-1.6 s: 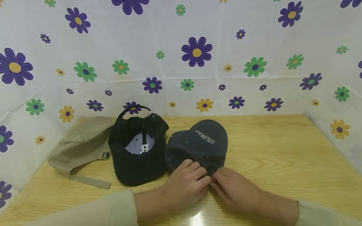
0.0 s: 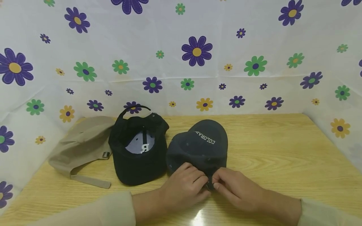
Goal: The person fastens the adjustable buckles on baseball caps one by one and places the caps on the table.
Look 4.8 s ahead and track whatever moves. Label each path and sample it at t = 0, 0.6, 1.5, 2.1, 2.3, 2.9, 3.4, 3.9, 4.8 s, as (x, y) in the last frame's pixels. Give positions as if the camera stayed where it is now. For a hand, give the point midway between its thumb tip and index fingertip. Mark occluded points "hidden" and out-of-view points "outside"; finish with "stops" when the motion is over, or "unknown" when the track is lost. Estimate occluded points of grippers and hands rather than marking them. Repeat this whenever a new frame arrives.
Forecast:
right hand: (206, 180) (209, 176) (201, 177) (205, 176) (206, 179) (210, 179) (214, 181) (215, 181) (210, 174)

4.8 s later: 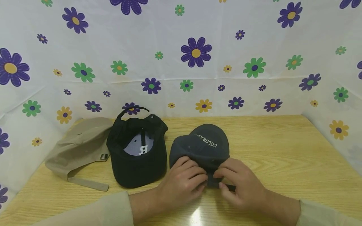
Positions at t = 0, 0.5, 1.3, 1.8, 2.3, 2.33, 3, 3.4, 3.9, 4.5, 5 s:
dark navy Colorado baseball cap: (201, 151) (202, 152) (203, 152) (204, 151) (205, 151) (205, 151) (205, 151) (200, 149) (202, 148) (201, 153) (213, 160)
left hand: (199, 175) (203, 179) (197, 173) (195, 172) (193, 183) (194, 183) (189, 164) (190, 175) (189, 172) (196, 184) (191, 186)
right hand: (210, 176) (201, 181) (207, 175) (208, 174) (206, 174) (207, 174) (207, 159) (192, 158) (187, 161) (192, 165) (207, 139)

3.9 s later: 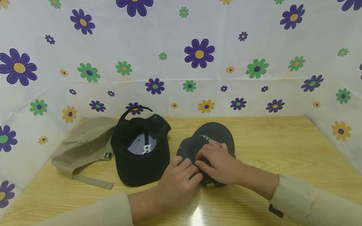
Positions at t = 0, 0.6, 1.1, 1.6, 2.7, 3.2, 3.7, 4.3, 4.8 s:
dark navy Colorado baseball cap: (205, 148) (205, 152) (216, 159) (219, 161) (245, 154) (267, 144) (292, 142) (297, 142) (297, 142)
left hand: (192, 171) (199, 182) (194, 184) (201, 180) (181, 165) (160, 156) (141, 153) (132, 151) (135, 153)
right hand: (190, 160) (195, 164) (210, 138) (210, 139) (234, 133) (259, 125) (296, 128) (299, 124) (266, 138)

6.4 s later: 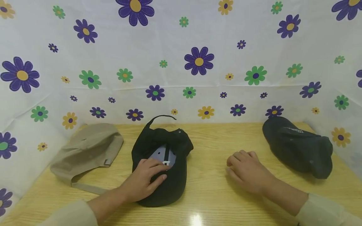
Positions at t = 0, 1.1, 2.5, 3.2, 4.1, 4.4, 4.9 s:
black baseball cap with white R: (161, 163) (191, 167) (192, 169) (194, 154) (199, 111) (201, 119) (201, 153)
left hand: (164, 169) (194, 174) (166, 135) (166, 120) (165, 108) (166, 131) (166, 166)
right hand: (219, 165) (212, 169) (209, 142) (211, 125) (221, 109) (224, 129) (222, 163)

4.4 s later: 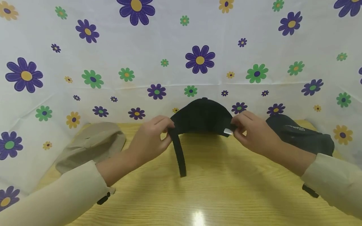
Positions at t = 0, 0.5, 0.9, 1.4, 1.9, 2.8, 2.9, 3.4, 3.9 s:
black baseball cap with white R: (202, 118) (203, 151) (202, 156) stops
left hand: (168, 129) (168, 164) (170, 176) (179, 185) (182, 194) (182, 207) (183, 205) (186, 194) (185, 194)
right hand: (225, 127) (223, 160) (222, 171) (219, 177) (217, 183) (214, 182) stops

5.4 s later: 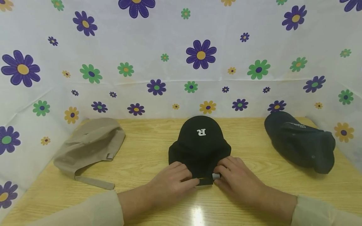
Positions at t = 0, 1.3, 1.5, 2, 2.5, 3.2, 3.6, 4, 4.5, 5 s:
right hand: (208, 174) (200, 179) (199, 177) (202, 177) (201, 175) (201, 180) (203, 181) (202, 177) stops

